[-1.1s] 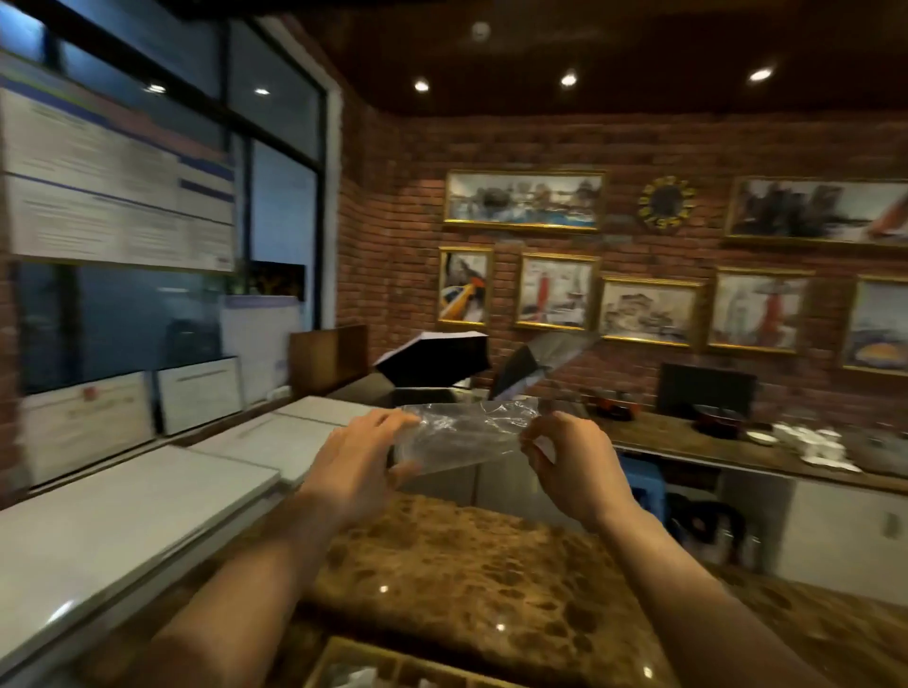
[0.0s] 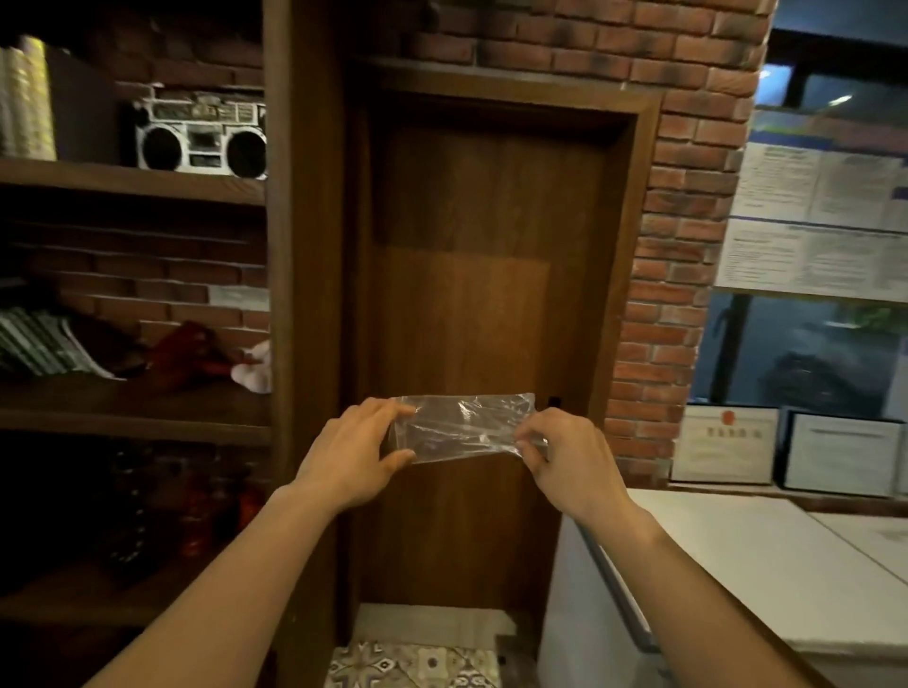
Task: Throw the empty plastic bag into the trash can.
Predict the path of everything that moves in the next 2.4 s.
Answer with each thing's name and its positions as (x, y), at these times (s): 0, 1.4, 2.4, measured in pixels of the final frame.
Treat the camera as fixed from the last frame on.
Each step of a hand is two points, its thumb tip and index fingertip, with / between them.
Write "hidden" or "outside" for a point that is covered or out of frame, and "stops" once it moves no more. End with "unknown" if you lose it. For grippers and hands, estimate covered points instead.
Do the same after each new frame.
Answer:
clear empty plastic bag: (463, 427) outside outside
left hand: (414, 450)/(414, 399) outside outside
right hand: (521, 443)/(513, 433) outside outside

